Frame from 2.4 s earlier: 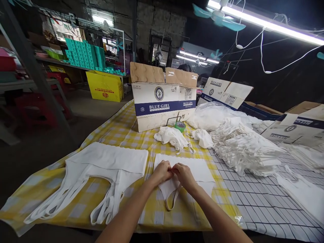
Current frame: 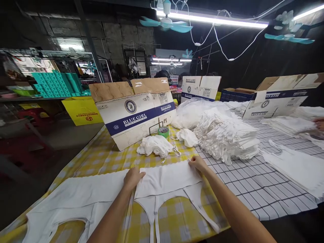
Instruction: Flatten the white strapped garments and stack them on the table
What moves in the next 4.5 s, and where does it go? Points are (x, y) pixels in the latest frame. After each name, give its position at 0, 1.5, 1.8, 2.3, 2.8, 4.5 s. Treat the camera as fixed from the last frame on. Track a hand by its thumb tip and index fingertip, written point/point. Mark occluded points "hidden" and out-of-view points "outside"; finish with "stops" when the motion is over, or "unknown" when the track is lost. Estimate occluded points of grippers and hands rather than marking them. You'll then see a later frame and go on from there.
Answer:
white strapped camisole top: (167, 181) (167, 180) (169, 166) (170, 189) (172, 205) (63, 225)
left hand: (143, 173)/(139, 175) (144, 171)/(141, 174) (144, 156)/(140, 159) (130, 212)/(145, 199) outside/(147, 228) (3, 218)/(6, 223)
right hand: (191, 163)/(193, 164) (191, 167)/(192, 166) (192, 155)/(191, 154) (208, 189)/(206, 188) (219, 213)/(215, 213) unknown

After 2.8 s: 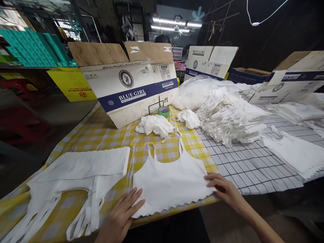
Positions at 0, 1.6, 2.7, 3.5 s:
white strapped camisole top: (171, 182) (63, 195) (85, 177) (78, 176)
left hand: (128, 213)/(146, 199) outside (62, 163)/(67, 157) (121, 160)/(128, 152)

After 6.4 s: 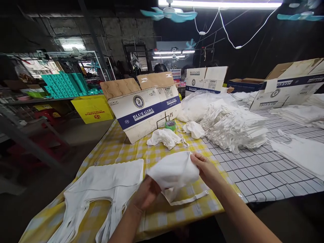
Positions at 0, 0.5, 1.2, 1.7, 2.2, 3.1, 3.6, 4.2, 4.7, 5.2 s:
white strapped camisole top: (173, 172) (177, 169) (173, 179) (164, 177) (180, 182) (182, 182) (185, 183) (185, 158) (180, 170) (177, 167)
left hand: (150, 168)/(160, 162) (157, 164)/(159, 155) (174, 165)/(175, 164) (138, 144)/(133, 141) (154, 166)/(152, 172) (155, 165)/(154, 165) (157, 166)/(156, 167) (133, 150)/(130, 145) (145, 158)/(143, 153) (150, 162)/(154, 157)
right hand: (191, 157)/(189, 162) (198, 146)/(195, 148) (176, 157)/(173, 151) (204, 174)/(205, 180) (200, 165)/(201, 166) (210, 168)/(212, 169) (213, 170)/(214, 169) (250, 130)/(247, 128) (211, 140)/(209, 142) (199, 149)/(199, 151)

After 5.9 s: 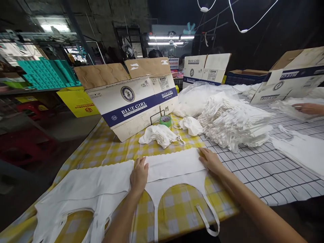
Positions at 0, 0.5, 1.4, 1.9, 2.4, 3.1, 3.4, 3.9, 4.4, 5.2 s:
white strapped camisole top: (175, 169) (172, 169) (169, 168) (168, 168) (169, 168) (171, 170) (169, 169) (168, 168) (165, 167) (165, 169)
left hand: (146, 163)/(145, 157) (146, 159)/(144, 155) (206, 188)/(204, 172) (206, 189)/(204, 173) (204, 186)/(204, 172) (227, 201)/(229, 193) (221, 194)/(223, 202) (205, 184)/(207, 195) (186, 169)/(188, 170) (185, 166)/(187, 167)
right hand: (201, 156)/(198, 148) (195, 151)/(197, 152) (217, 222)/(212, 220) outside unknown

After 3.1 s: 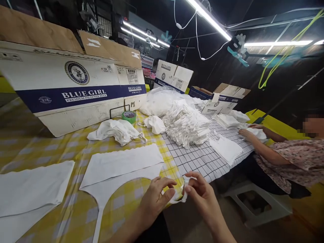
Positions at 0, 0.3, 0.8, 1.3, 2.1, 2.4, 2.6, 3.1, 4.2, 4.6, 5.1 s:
white strapped camisole top: (124, 169) (121, 168) (121, 168) (118, 169) stops
left hand: (172, 190)/(176, 183) (169, 184)/(170, 191) (158, 180)/(158, 189) (143, 169)/(145, 169) (142, 166)/(144, 167) (142, 165)/(144, 167) (142, 166)/(144, 167) (142, 166)/(144, 168) (142, 166)/(144, 169) (141, 166)/(143, 169) (144, 164)/(143, 170)
right hand: (188, 186)/(187, 177) (171, 189)/(173, 191) (162, 184)/(155, 180) (156, 165)/(155, 167) (150, 163)/(145, 165) (150, 164)/(145, 165) (151, 164)/(146, 165) (146, 163)/(145, 166) (149, 163)/(144, 166) (145, 165)/(141, 167) (148, 164)/(143, 165)

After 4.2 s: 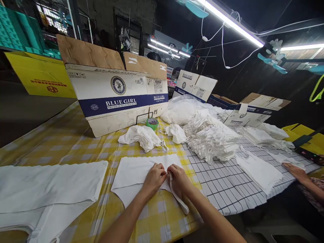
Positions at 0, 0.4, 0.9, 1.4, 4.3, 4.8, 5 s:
white strapped camisole top: (143, 175) (143, 176) (143, 175) (143, 177) hidden (154, 167) (159, 174)

